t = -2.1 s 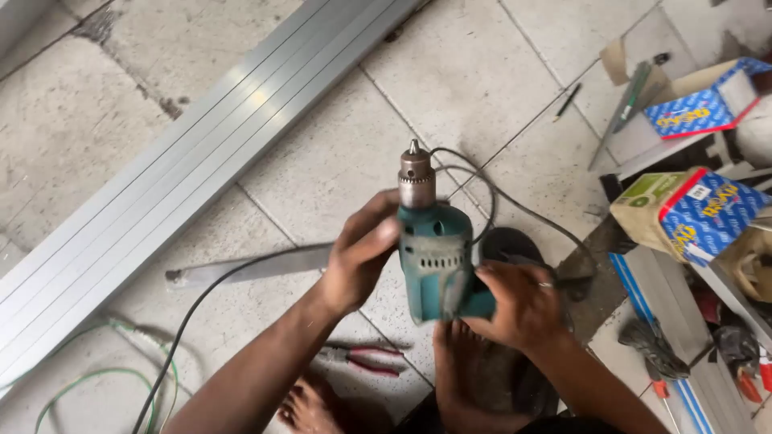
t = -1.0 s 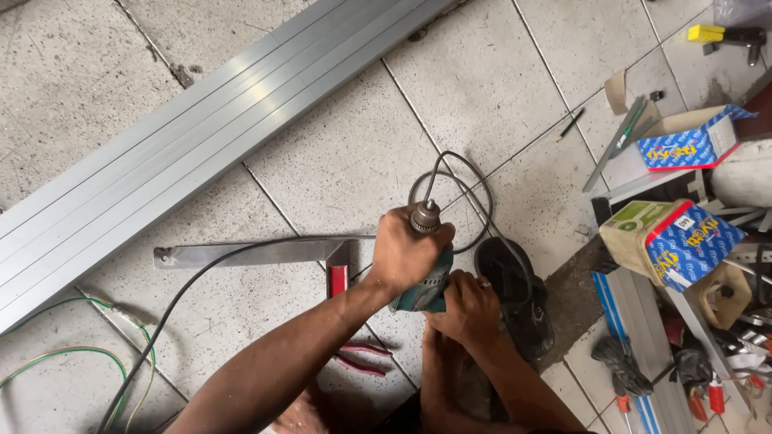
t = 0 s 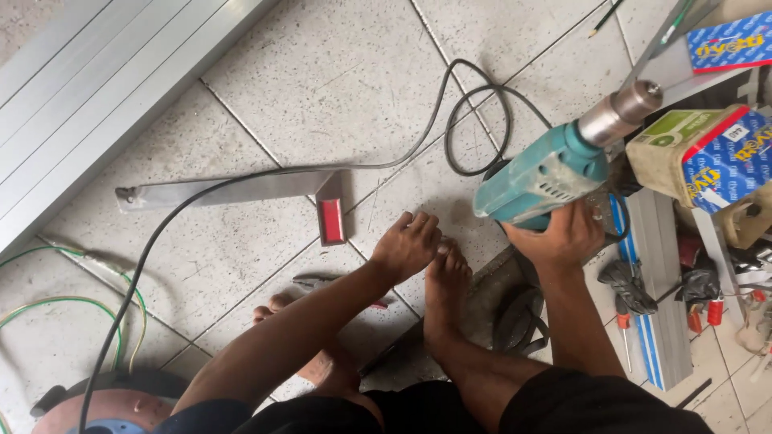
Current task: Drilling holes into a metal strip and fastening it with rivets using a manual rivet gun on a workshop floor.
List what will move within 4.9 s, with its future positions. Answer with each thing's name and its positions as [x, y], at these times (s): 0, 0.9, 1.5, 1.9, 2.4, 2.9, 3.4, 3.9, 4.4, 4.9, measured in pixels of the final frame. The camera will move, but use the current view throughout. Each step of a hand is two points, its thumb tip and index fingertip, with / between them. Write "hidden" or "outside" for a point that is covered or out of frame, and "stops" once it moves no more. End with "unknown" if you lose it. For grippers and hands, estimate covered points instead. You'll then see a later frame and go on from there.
teal corded electric drill: [549, 175] [430, 242] [425, 245] [425, 244] [424, 247] [422, 246] [421, 244] [412, 233] [412, 233] [410, 239]
silver twist drill bit: hidden [433, 160] [425, 163] [435, 170] [405, 160] [407, 148] [404, 144] [401, 125] [406, 122] [411, 133]
left hand: [430, 235]/[428, 235] [437, 173]/[451, 176] [428, 172]/[442, 183] [428, 176]/[441, 181] [413, 170]/[445, 198] [412, 160]/[445, 185] [419, 159]/[444, 174] [457, 174]/[438, 185] [448, 166]/[438, 183] [446, 179]/[440, 198]
right hand: [516, 185]/[547, 198] [445, 251]/[462, 248] [442, 243]/[457, 249] [440, 247]/[456, 246] [436, 254]/[452, 247] [433, 256]/[447, 241] [434, 255]/[446, 241] [432, 251]/[442, 240] [429, 257]/[438, 241] [425, 255]/[437, 242]

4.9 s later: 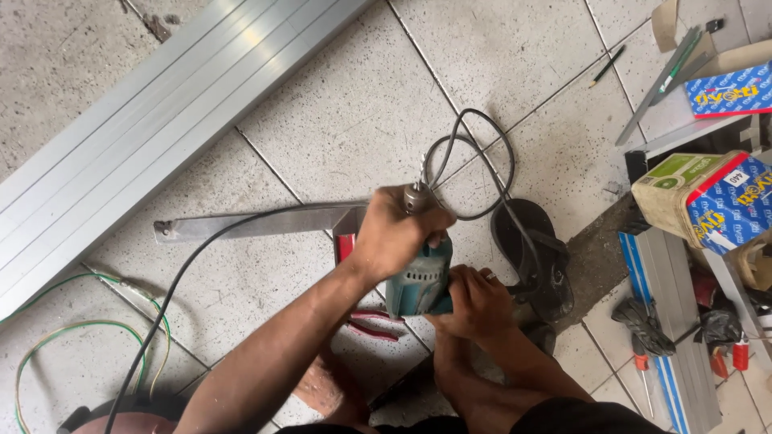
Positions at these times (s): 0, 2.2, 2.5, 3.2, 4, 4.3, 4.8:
teal corded electric drill: [420, 270] [457, 140] [457, 140] [457, 140] [457, 140] [438, 175] [379, 217]
silver twist drill bit: [422, 169] [473, 11] [473, 11] [473, 11] [473, 11] [470, 67] [381, 169]
black perforated metal strip: hidden hidden hidden outside [360, 2] outside outside
right hand: [433, 286]/[445, 274] outside [759, 195]/[751, 205] [642, 331]/[663, 316] [526, 184]/[562, 139] [481, 238]/[488, 217] [431, 255]/[433, 249]

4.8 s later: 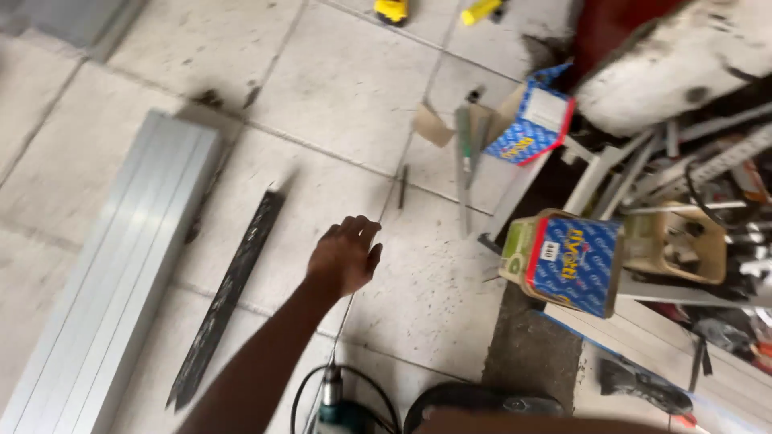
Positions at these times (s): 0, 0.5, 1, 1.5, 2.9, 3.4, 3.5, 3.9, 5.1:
teal corded electric drill: [341, 416] hidden hidden hidden outside stops
silver twist drill bit: [333, 354] hidden hidden hidden [340, 371] stops
clear plastic tub of rivets: hidden outside outside [425, 35] [401, 252] [402, 265] stops
black manual rivet gun with worn handles: hidden hidden outside [415, 51] outside outside outside outside outside
small silver blind rivet: hidden hidden hidden hidden hidden hidden [438, 251] outside outside
left hand: [374, 248]/[375, 229] [382, 206]/[377, 202] [377, 212]/[372, 210] [376, 208]/[370, 206] outside outside outside outside outside
right hand: [402, 429]/[403, 417] [461, 1]/outside outside [405, 131]/[433, 129] [399, 255]/[395, 228] [437, 221]/[438, 236] [425, 246]/[427, 236] outside outside

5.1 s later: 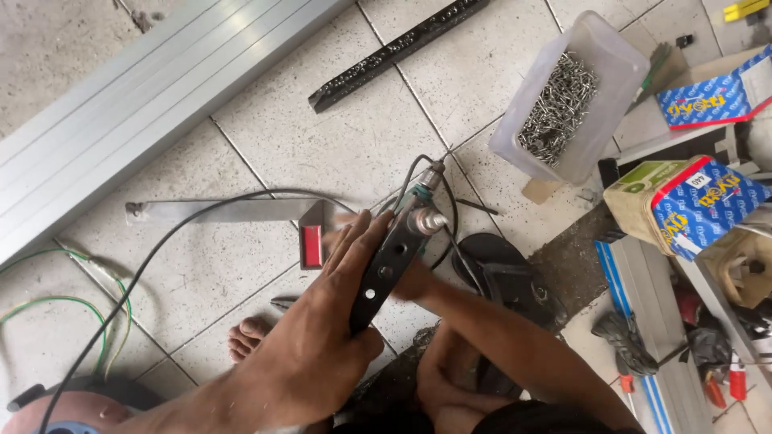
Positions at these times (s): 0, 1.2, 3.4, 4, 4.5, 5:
teal corded electric drill: [421, 195] [421, 195] hidden [363, 83] stops
silver twist drill bit: [445, 156] [445, 156] hidden [386, 103] stops
black perforated metal strip: [398, 51] [414, 74] [381, 108] stops
black manual rivet gun with worn handles: [380, 280] [626, 315] [532, 284] stops
left hand: [354, 341]/[390, 214] [384, 95]/[379, 113] [380, 131]/[369, 108] [381, 134]/[384, 106] [377, 132]/[384, 108] [373, 134]/[378, 120]
right hand: [381, 309]/[376, 287] [602, 328]/[603, 322] unknown

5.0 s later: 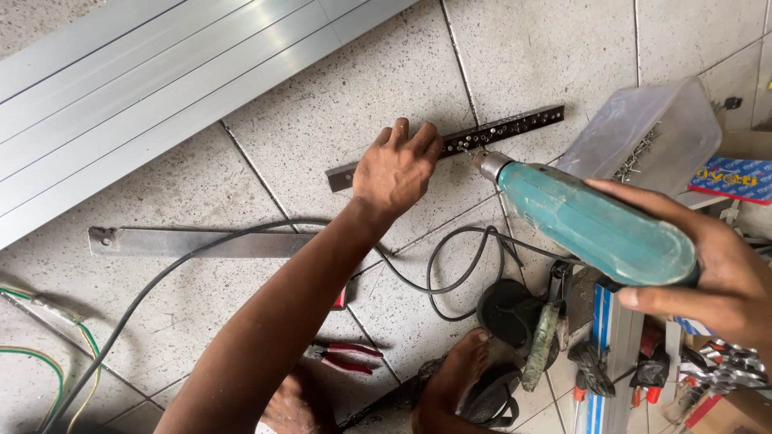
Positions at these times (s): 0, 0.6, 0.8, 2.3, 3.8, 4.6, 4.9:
teal corded electric drill: [589, 222] [542, 271] [576, 266] [587, 229] [560, 215] [633, 276] [673, 308]
silver twist drill bit: [468, 151] [450, 181] [464, 189] [465, 155] hidden hidden [525, 202]
black perforated metal strip: [446, 146] [450, 145] [463, 135] [454, 147] [448, 146] [452, 143] [433, 143]
left hand: [420, 160]/[423, 141] [423, 165]/[432, 133] [422, 143]/[416, 128] [428, 170]/[436, 136] [424, 172]/[431, 137] [405, 146]/[392, 122] [423, 167]/[423, 149]
right hand: [636, 309]/[600, 188] [605, 346]/[534, 234] [630, 351]/[576, 239] [636, 308]/[592, 192] [608, 259]/[553, 175] unknown

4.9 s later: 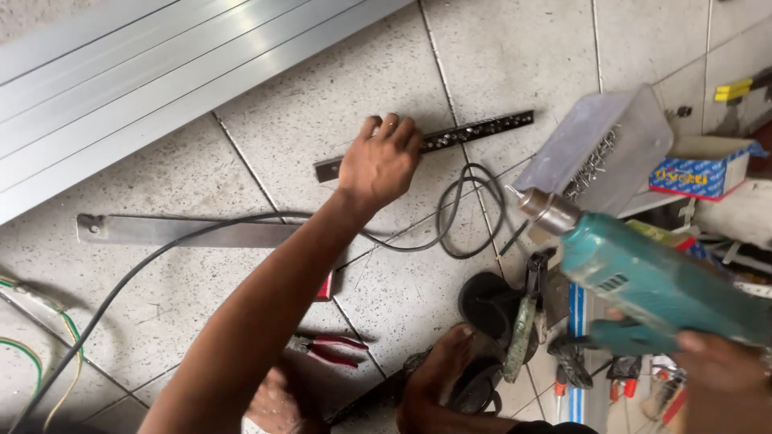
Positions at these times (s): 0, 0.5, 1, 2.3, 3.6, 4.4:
teal corded electric drill: [645, 277] [492, 302] [582, 296] [541, 316] [573, 336] [603, 342]
silver twist drill bit: [511, 190] [433, 223] [631, 233] [537, 244] hidden hidden
black perforated metal strip: [426, 143] [452, 149] stops
left hand: [416, 160]/[416, 143] [516, 260]/[507, 258] [652, 268]/[653, 280] [608, 312]/[620, 313] [654, 336]/[652, 328] [763, 314]/[738, 316]
right hand: [715, 311]/[665, 228] [508, 312]/[479, 289] [525, 327]/[551, 279] [500, 334]/[473, 325] [528, 345]/[504, 334] [534, 360]/[506, 318]

